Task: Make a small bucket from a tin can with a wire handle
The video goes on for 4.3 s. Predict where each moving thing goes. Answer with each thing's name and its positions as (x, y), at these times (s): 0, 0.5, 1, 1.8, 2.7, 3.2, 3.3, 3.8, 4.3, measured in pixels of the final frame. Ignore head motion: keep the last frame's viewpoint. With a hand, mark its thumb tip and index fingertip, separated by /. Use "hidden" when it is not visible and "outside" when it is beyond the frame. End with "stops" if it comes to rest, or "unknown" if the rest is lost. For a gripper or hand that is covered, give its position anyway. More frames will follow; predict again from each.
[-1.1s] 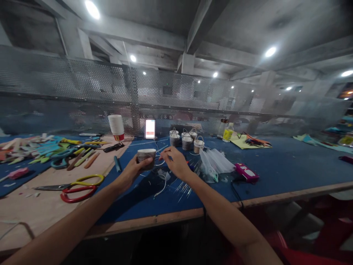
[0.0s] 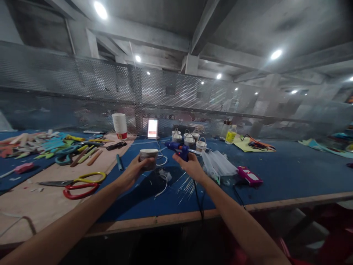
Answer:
blue hot glue gun: (179, 150) (169, 161) (169, 161) (169, 161) (170, 161) stops
right hand: (173, 155)/(174, 157) (167, 167)/(173, 170) (167, 168)/(174, 170) (167, 169)/(173, 169) (169, 168)/(174, 169) (169, 167)/(176, 169) stops

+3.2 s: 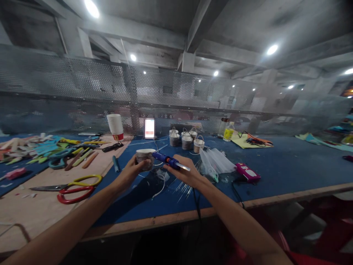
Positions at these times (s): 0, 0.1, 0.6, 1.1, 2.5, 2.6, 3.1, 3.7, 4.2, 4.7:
blue hot glue gun: (167, 160) (167, 160) (168, 160) (168, 159) (175, 154) (179, 157) (181, 160) hidden hidden hidden
right hand: (166, 167)/(173, 169) (165, 167)/(174, 169) (166, 166)/(174, 168) (167, 166)/(174, 167) (173, 159)/(177, 160) (178, 160)/(182, 156) (178, 161)/(180, 157) (158, 160)/(160, 159) (162, 154)/(164, 155) (162, 154)/(163, 156)

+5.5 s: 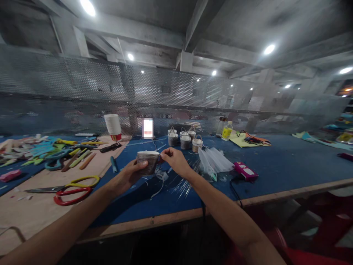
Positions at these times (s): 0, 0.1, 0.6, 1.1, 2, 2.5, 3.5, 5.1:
blue hot glue gun: hidden hidden hidden hidden (187, 167) (180, 161) (168, 153) (168, 154)
white cord: (161, 158) (161, 158) (161, 159) (159, 159) (154, 164) (159, 160) stops
left hand: (150, 161)/(157, 157) (150, 161)/(158, 157) (149, 159)/(153, 155) (155, 162)/(155, 156) (148, 157)/(152, 155) (142, 153)/(151, 152) stops
right hand: (161, 154)/(161, 156) (161, 154)/(162, 156) (162, 153)/(162, 154) (159, 156)/(160, 157) (153, 163)/(153, 163) (180, 165)/(186, 159) (164, 161)/(165, 161) (166, 162)/(174, 162)

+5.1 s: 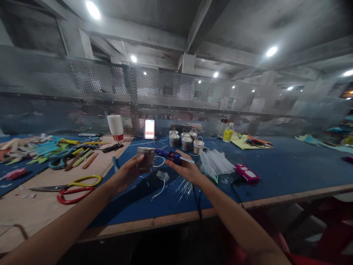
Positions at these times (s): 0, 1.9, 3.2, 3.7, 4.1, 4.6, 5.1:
blue hot glue gun: (170, 155) (173, 154) (188, 168) stops
left hand: (145, 155)/(151, 153) (140, 152)/(149, 152) (148, 159)/(153, 155) (147, 159)/(154, 156) (148, 159)/(156, 156) stops
right hand: (167, 163)/(175, 163) (170, 159)/(174, 162) (157, 161)/(160, 160) (161, 155)/(162, 156) stops

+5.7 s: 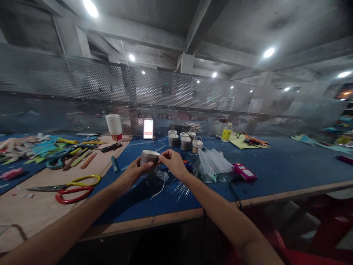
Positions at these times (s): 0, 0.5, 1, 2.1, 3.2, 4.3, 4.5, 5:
blue hot glue gun: (188, 167) hidden hidden hidden (180, 158) (169, 155) (167, 157) (166, 158)
left hand: (154, 163)/(156, 157) (152, 161)/(157, 157) (150, 159)/(158, 157) (152, 161)/(158, 157) (148, 158)/(151, 152) stops
right hand: (159, 156)/(161, 158) (161, 156)/(162, 157) (161, 156)/(163, 157) (161, 156)/(163, 158) (177, 157)/(181, 154) (165, 161)/(165, 161) (164, 164)/(167, 165) (164, 165)/(168, 165)

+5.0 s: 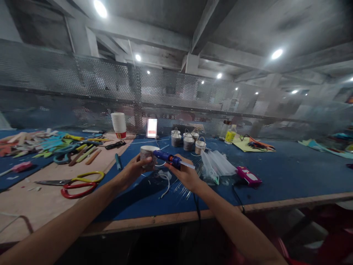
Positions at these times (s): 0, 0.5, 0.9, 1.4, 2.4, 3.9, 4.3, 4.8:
blue hot glue gun: (169, 158) (169, 159) (170, 159) (171, 158) (174, 157) (187, 167) stops
white cord: (162, 164) (162, 164) (162, 164) (163, 164) (164, 162) (160, 160) (160, 160) (161, 156)
right hand: (166, 166)/(171, 165) (167, 166)/(173, 166) (168, 165)/(174, 166) (169, 165)/(175, 165) (171, 162)/(177, 164) (158, 161)/(161, 155) (159, 157)/(160, 156) (161, 154)/(163, 155)

